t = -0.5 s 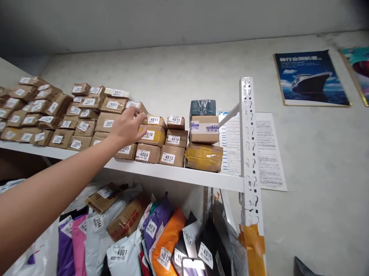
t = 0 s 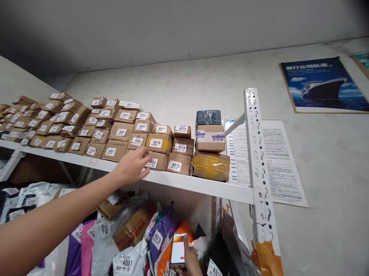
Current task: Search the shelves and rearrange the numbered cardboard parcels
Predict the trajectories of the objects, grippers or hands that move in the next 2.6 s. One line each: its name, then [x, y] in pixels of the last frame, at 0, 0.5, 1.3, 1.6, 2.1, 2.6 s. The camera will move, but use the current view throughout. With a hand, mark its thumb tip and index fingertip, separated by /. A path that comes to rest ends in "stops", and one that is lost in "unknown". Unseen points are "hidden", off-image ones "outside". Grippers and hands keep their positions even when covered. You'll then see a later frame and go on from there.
smartphone: [178, 251] [173, 235] stops
left hand: [148, 165]/[150, 162] [165, 170]/[167, 163] [166, 171]/[170, 164] stops
right hand: [184, 230]/[179, 246] [183, 220]/[184, 227] [175, 163]/[195, 149] [176, 153]/[196, 146] [177, 151]/[195, 142] [177, 150]/[193, 141]

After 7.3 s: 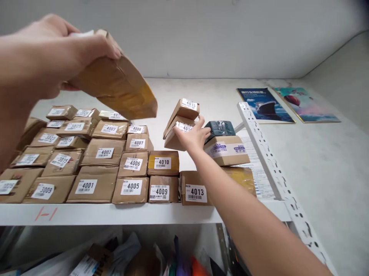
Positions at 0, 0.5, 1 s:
cardboard parcel labeled 4011: hidden [158, 99] [160, 114]
cardboard parcel labeled 4014: [180, 134] [162, 138] [164, 141]
cardboard parcel labeled 4015: [183, 114] [161, 120] [167, 126]
right hand: [175, 128]/[200, 117] [148, 145]/[179, 124] [159, 151]/[176, 143]

